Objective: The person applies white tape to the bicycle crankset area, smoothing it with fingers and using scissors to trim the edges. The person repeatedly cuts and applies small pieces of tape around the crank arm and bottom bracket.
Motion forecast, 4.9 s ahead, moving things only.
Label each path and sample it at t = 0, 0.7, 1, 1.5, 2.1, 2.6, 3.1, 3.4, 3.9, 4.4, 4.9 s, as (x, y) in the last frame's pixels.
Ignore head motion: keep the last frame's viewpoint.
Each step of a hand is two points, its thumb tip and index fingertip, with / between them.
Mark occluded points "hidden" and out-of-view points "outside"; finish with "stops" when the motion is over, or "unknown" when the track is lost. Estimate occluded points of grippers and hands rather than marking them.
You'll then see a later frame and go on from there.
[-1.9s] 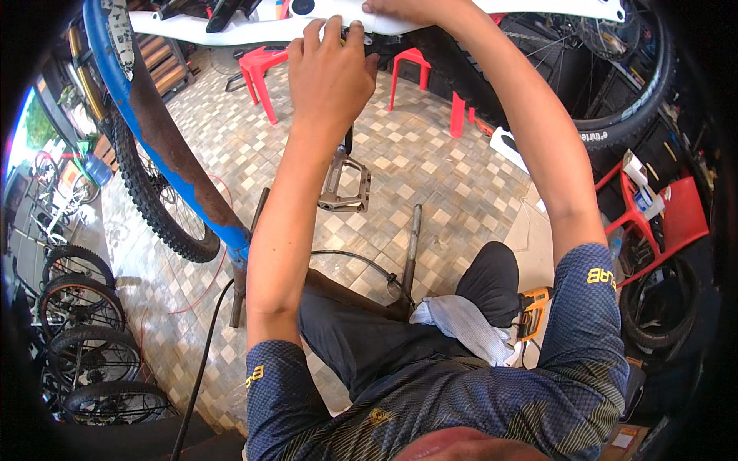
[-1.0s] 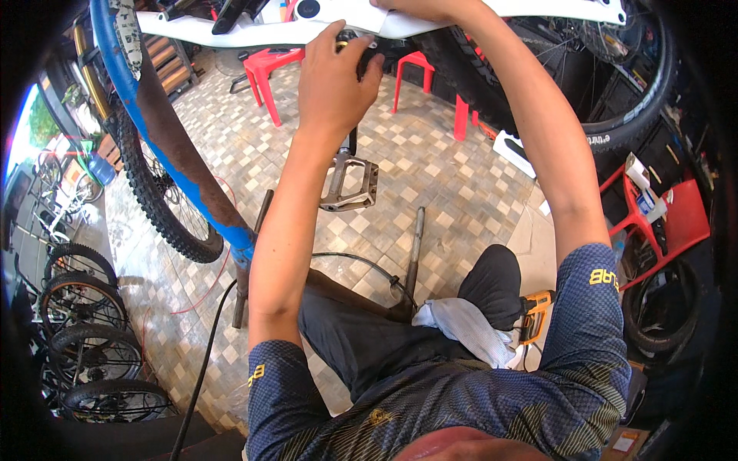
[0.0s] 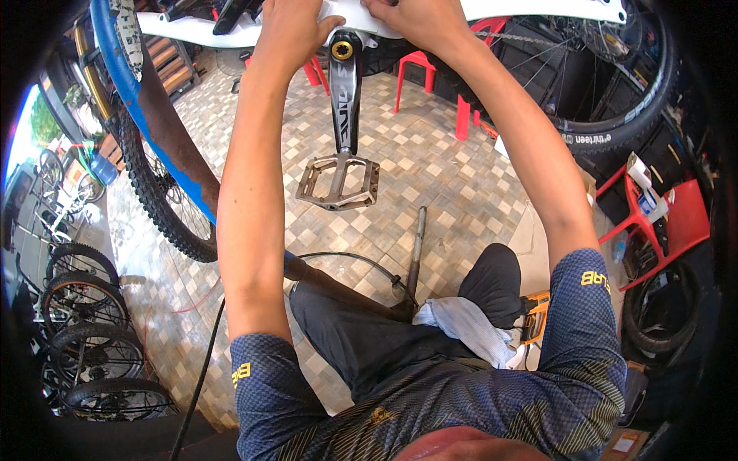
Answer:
left hand: (337, 21)/outside (335, 24)/outside (334, 24)/outside (332, 23)/outside (330, 24)/outside (329, 25)/(347, 0) (328, 25)/(349, 0) (322, 27)/outside (328, 25)/(350, 1) (335, 24)/outside (344, 22)/outside
right hand: outside outside (368, 14)/outside (376, 31)/(376, 1) (377, 29)/(381, 3) (378, 29)/outside outside (351, 191)/(315, 180) (386, 351)/(348, 337) (422, 10)/outside (377, 7)/(382, 2)

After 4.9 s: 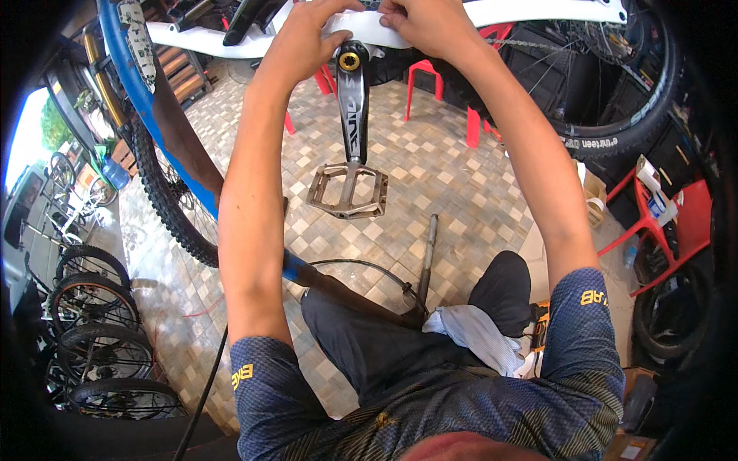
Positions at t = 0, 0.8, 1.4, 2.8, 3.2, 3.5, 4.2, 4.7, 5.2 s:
piece of white tape: (366, 25) (368, 26) (366, 29) (372, 28) (374, 28) (376, 29) (380, 31) (380, 32) (373, 30)
left hand: (352, 32)/(362, 6) (351, 21)/(338, 16) (350, 22)/(338, 11) (353, 26)/(342, 17) (352, 28)/(354, 17) (355, 32)/(354, 18) (361, 32)/(353, 14) (360, 32)/(350, 12) (358, 32)/(352, 6)
right hand: (383, 17)/(388, 12) (397, 11)/(390, 10) (391, 15)/(395, 14) (399, 19)/(407, 15) (399, 19)/(402, 10) (399, 21)/(401, 10) (402, 27)/(408, 18) (404, 30)/(387, 8) (402, 38)/(386, 12)

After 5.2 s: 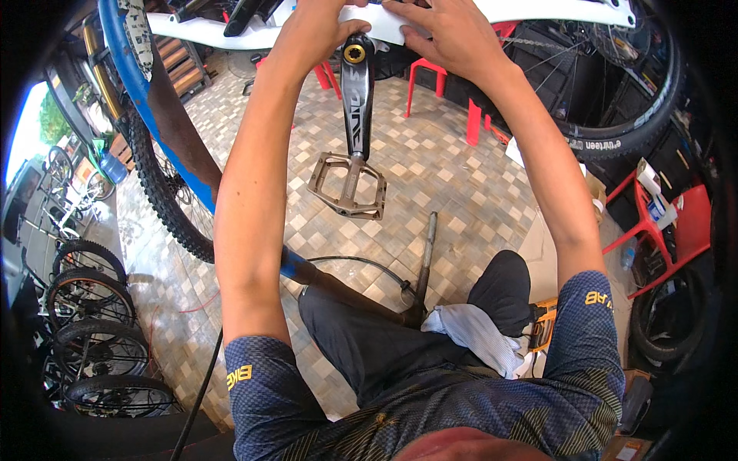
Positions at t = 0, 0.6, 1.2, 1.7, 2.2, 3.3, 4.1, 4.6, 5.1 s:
piece of white tape: (379, 23) (373, 21) (369, 20) (373, 20) (375, 19) (389, 5) (382, 7) (379, 16) (377, 16)
left hand: (363, 25)/outside (353, 24)/outside (343, 19)/outside (353, 25)/(368, 0) (352, 20)/outside outside (356, 4)/outside (365, 22)/outside (359, 17)/outside
right hand: (409, 32)/(393, 5) (392, 38)/(393, 9) (392, 38)/(396, 11) (391, 38)/(395, 9) (398, 38)/(396, 2) outside outside (405, 1)/outside (402, 1)/outside

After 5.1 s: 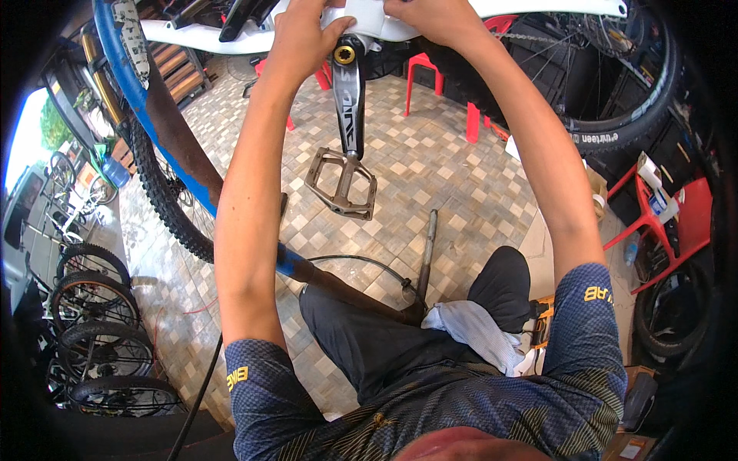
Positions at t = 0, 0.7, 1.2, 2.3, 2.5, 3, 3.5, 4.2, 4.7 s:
left hand: (347, 19)/outside (352, 7)/outside (350, 20)/(353, 6) (356, 26)/(358, 2) (355, 27)/(358, 2) (345, 26)/(356, 3) (351, 27)/(357, 4) (356, 27)/(353, 3) outside
right hand: (388, 1)/outside (383, 6)/outside (379, 13)/(374, 0) (395, 41)/(390, 8) (395, 42)/(389, 6) (392, 40)/(386, 11) (389, 41)/(388, 10) (388, 15)/(400, 8) outside

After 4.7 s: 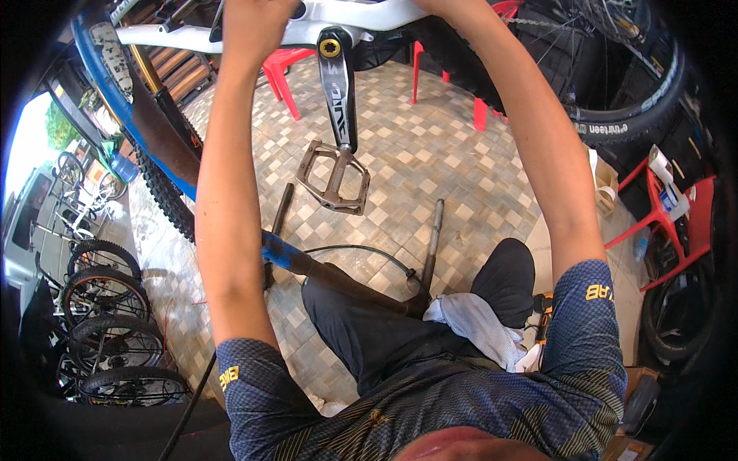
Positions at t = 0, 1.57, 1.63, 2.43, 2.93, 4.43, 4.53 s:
piece of white tape: (349, 13) (342, 17) (342, 16) (337, 16) stops
left hand: outside (322, 21)/outside (323, 20)/outside (316, 24)/outside (316, 24)/outside (350, 29)/(310, 27) (351, 28)/(312, 25)
right hand: outside (363, 29)/(370, 1) (362, 26)/outside (354, 12)/(368, 8) (357, 11)/(372, 6) outside outside

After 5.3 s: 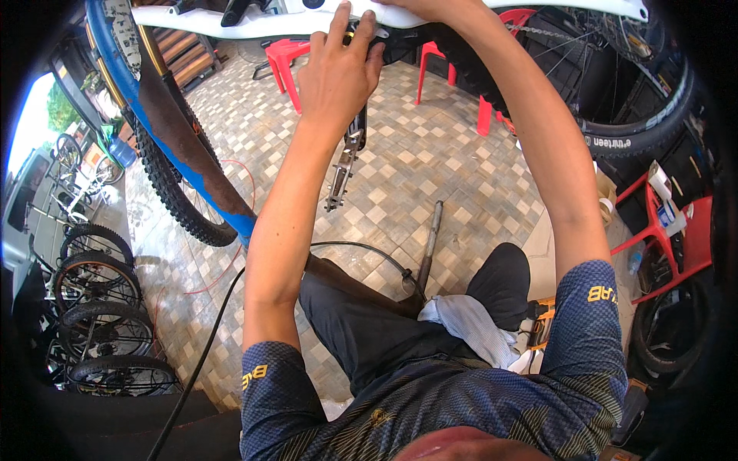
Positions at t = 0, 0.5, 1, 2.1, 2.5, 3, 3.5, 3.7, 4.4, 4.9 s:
left hand: (380, 47)/(377, 15) (381, 46)/(377, 16) (383, 50)/(380, 21) (391, 62)/(391, 24) (388, 61)/(390, 23) stops

